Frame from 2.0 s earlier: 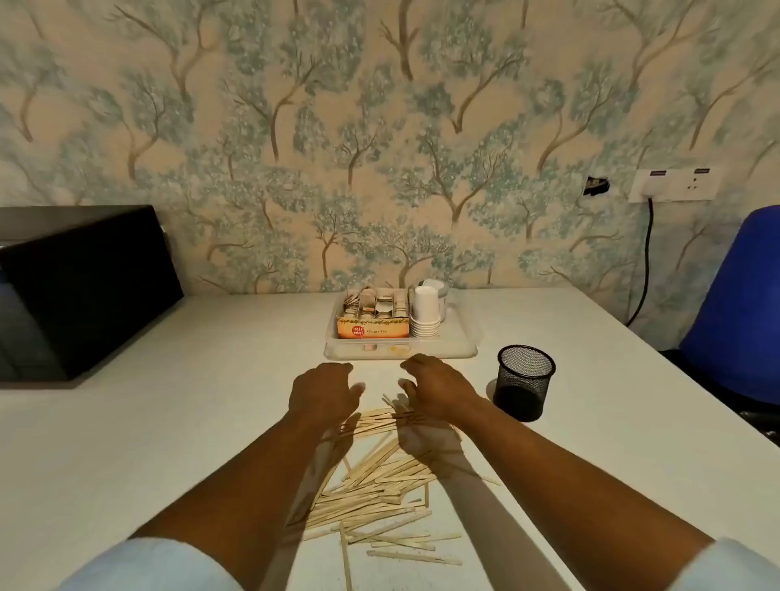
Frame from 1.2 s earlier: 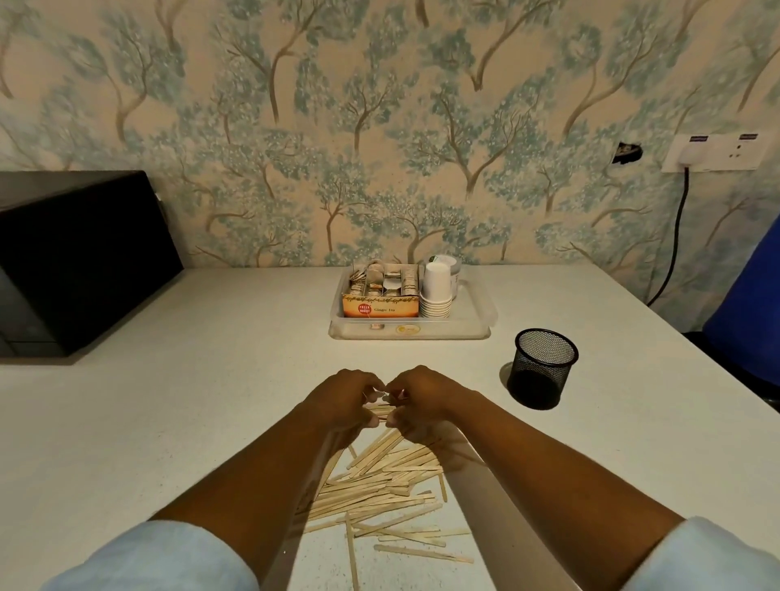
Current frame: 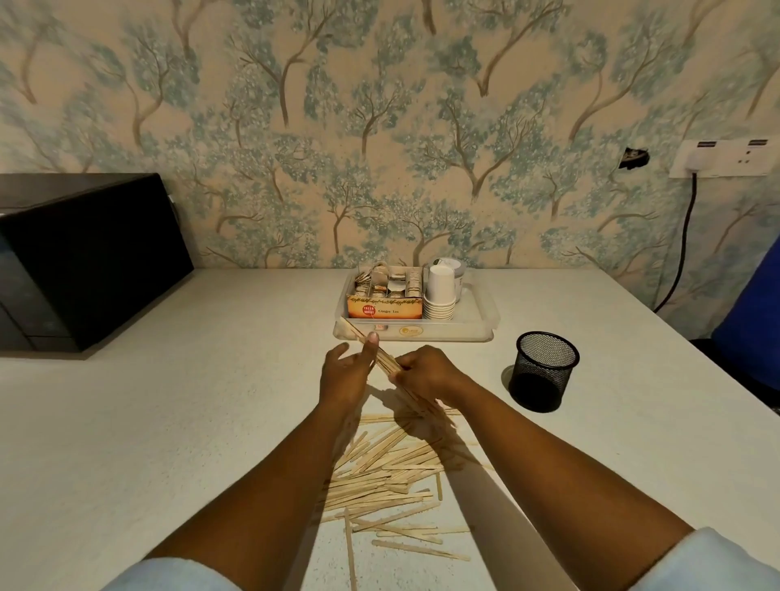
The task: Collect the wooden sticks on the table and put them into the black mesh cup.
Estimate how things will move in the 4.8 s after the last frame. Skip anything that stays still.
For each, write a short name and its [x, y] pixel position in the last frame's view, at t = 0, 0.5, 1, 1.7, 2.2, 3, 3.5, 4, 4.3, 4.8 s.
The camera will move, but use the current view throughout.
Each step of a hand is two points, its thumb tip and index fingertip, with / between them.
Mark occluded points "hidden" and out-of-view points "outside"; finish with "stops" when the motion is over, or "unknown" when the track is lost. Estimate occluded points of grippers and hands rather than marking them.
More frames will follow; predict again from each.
bundle of wooden sticks: [390, 364] [375, 354] [360, 323] [392, 337] [396, 343] [403, 340] [401, 340] [414, 350] [419, 353] [448, 339]
left hand: [372, 335]/[350, 345] [374, 319]/[386, 333] [350, 288]/[368, 305] [347, 265]/[397, 302] [374, 284]/[399, 290] [392, 287]/[408, 292] [371, 270]/[399, 312] [402, 283]/[420, 300] [410, 290]/[417, 309] [443, 291]/[446, 307]
right hand: [391, 375]/[388, 377] [379, 360]/[380, 350] [382, 342]/[383, 343] [407, 354]/[386, 347] [406, 355]/[390, 345] [405, 353]/[389, 336] [397, 353]/[385, 336] [418, 354]/[406, 335] [416, 346]/[404, 339] [446, 340]/[431, 331]

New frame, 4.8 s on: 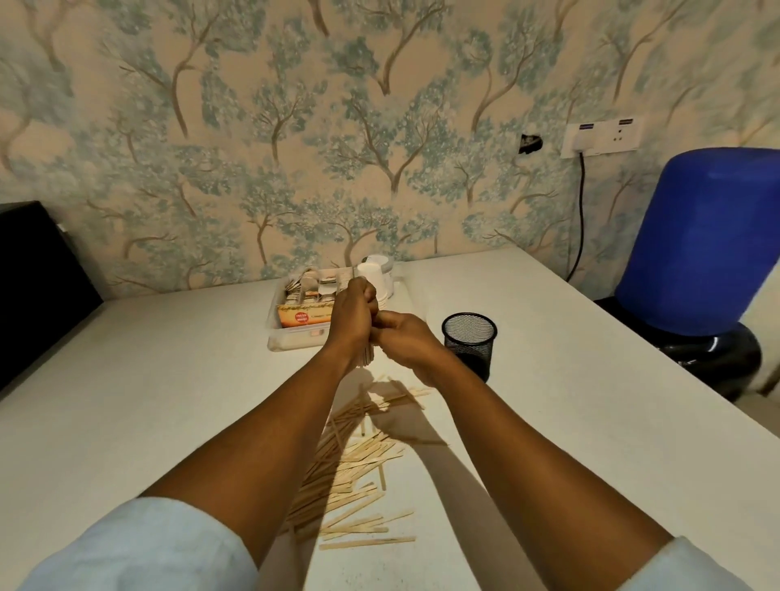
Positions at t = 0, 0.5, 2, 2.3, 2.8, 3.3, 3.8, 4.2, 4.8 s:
bundle of wooden sticks: [368, 334] [443, 296] [461, 341] stops
bundle of wooden sticks: hidden hidden hidden hidden [357, 432] [344, 438] [344, 443] [342, 444] [344, 408]
left hand: [362, 288]/[365, 302] [436, 243]/[450, 270] [442, 297]/[442, 293] [400, 326]/[401, 318] [373, 433]/[362, 391] [337, 461]/[320, 411] [337, 459]/[333, 426] [342, 464]/[338, 432] [344, 416]/[336, 392]
right hand: [370, 335]/[354, 328] [436, 295]/[432, 296] [454, 311]/[459, 307] [407, 328]/[412, 323] [391, 401]/[395, 393] [355, 442]/[374, 410] [362, 460]/[357, 416] [361, 430]/[358, 428] [362, 407]/[359, 404]

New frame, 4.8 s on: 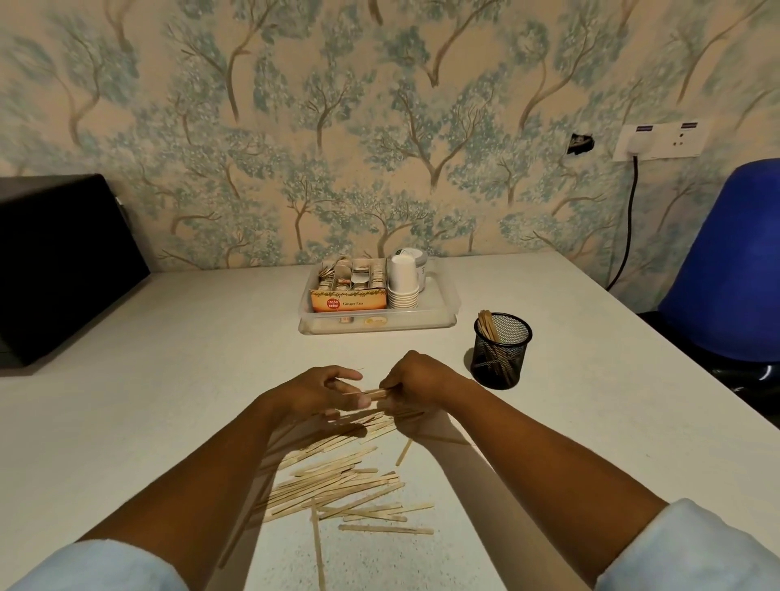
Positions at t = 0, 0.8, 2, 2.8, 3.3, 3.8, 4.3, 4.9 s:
bundle of wooden sticks: [369, 396] [354, 352] [361, 331] [375, 341] [384, 339] [425, 329] [488, 311] [503, 325]
left hand: [370, 403]/[363, 379] [370, 330]/[380, 347] [322, 279]/[372, 308] [369, 288]/[386, 290] [373, 288]/[385, 288] [420, 278]/[431, 282] [487, 255]/[498, 262] [512, 289]/[513, 284]
right hand: [388, 396]/[385, 394] [368, 365]/[364, 373] [384, 352]/[357, 342] [390, 345]/[367, 335] [389, 338]/[372, 338] [422, 328]/[416, 324] [484, 302]/[478, 307] [501, 314]/[499, 308]

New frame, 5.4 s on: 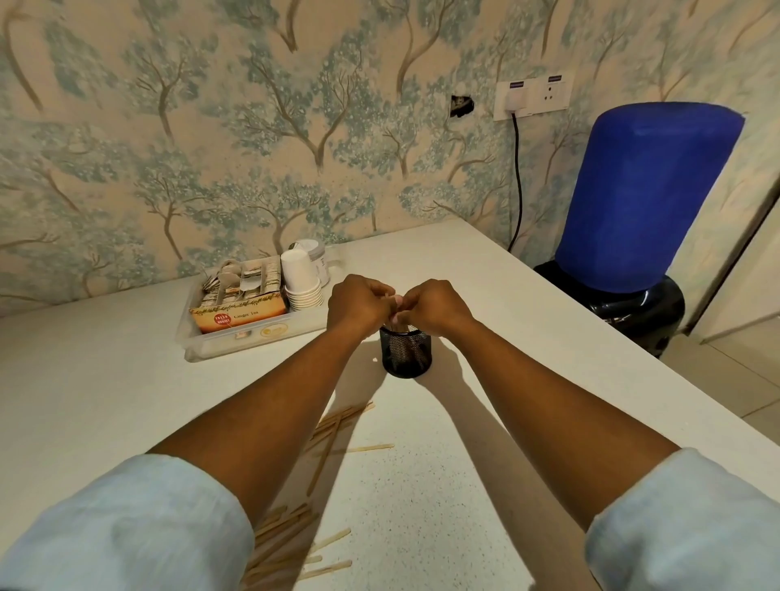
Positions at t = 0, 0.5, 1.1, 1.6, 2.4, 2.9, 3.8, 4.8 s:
bundle of wooden sticks: hidden hidden [285, 457] [282, 459] [263, 493] [247, 508] [243, 495] [244, 402]
left hand: [400, 297]/[392, 292] [367, 288]/[366, 281] [293, 372]/[268, 360] [289, 423]/[264, 408] [253, 525]/[252, 476] [244, 529]/[244, 493] [232, 511]/[236, 483] [235, 366]/[252, 388]
right hand: [393, 321]/[396, 316] [374, 300]/[375, 296] [329, 378]/[327, 374] [307, 455]/[324, 421] [311, 466]/[297, 457] [254, 514]/[263, 468] [278, 475]/[278, 471] [255, 415]/[252, 416]

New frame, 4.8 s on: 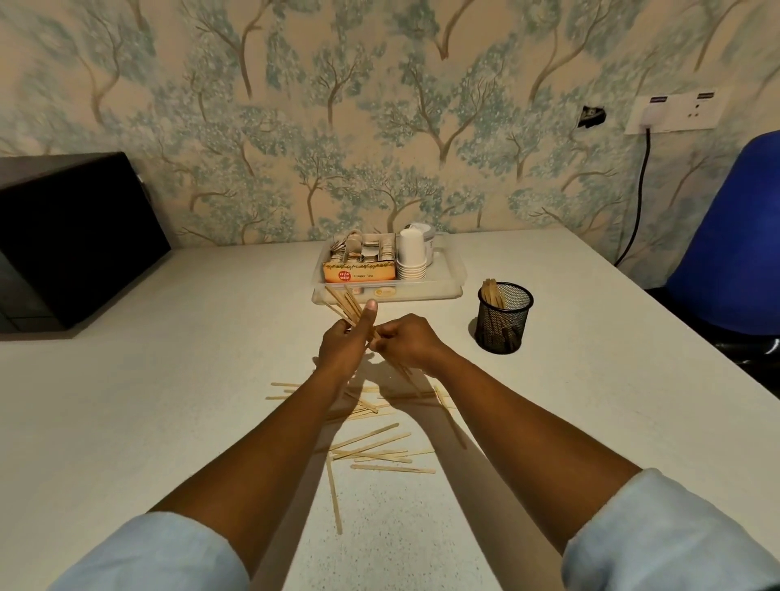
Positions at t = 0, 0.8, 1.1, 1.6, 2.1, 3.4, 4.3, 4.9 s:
bundle of wooden sticks: [369, 331] [343, 307] [335, 303] [362, 278] [375, 312] [378, 308] [384, 305] [391, 308]
left hand: [371, 301]/[373, 325] [339, 283]/[362, 298] [330, 275]/[345, 290] [332, 247]/[367, 286] [351, 242]/[376, 280] [366, 238]/[386, 265] [372, 253]/[381, 269] [372, 236]/[392, 261]
right hand: [375, 344]/[371, 345] [357, 315]/[349, 309] [382, 302]/[376, 317] [387, 326]/[364, 321] [387, 318]/[364, 307] [389, 317]/[372, 303] [405, 309]/[381, 293] [414, 309]/[388, 293]

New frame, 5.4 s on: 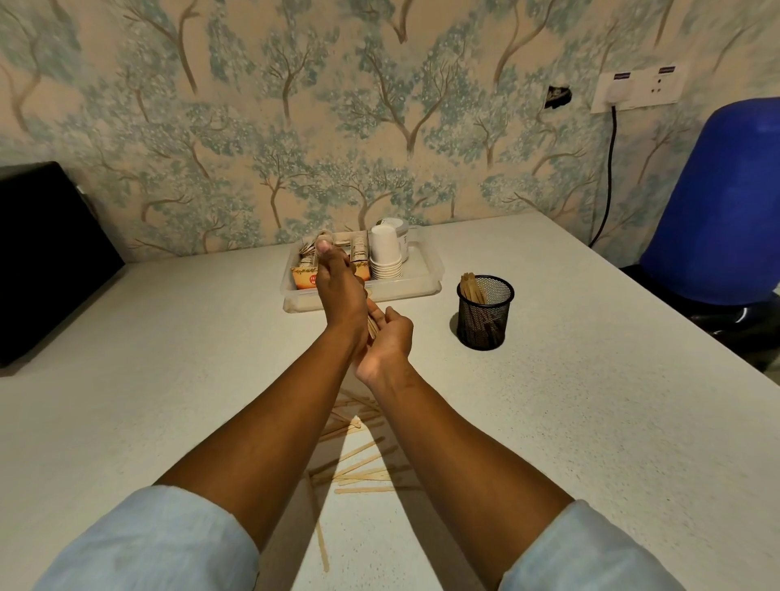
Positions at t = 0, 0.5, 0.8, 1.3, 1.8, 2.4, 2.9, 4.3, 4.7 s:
bundle of wooden sticks: [368, 317] [372, 318] [372, 319] [412, 304] [477, 274] [488, 287] [487, 294] [484, 302] [484, 302]
left hand: [322, 241]/[354, 253] [341, 248]/[360, 275] [347, 249]/[360, 276] [394, 239]/[416, 260] [487, 219]/[488, 224] [502, 248]/[502, 246] [495, 264]/[493, 254] [336, 439]/[339, 378] [333, 437]/[336, 397]
right hand: [387, 312]/[358, 298] [409, 308]/[369, 303] [375, 306]/[361, 313] [412, 307]/[399, 291] [479, 266]/[467, 266] [491, 273]/[492, 276] [489, 281]/[490, 273] [434, 412]/[447, 405] [378, 408]/[372, 406]

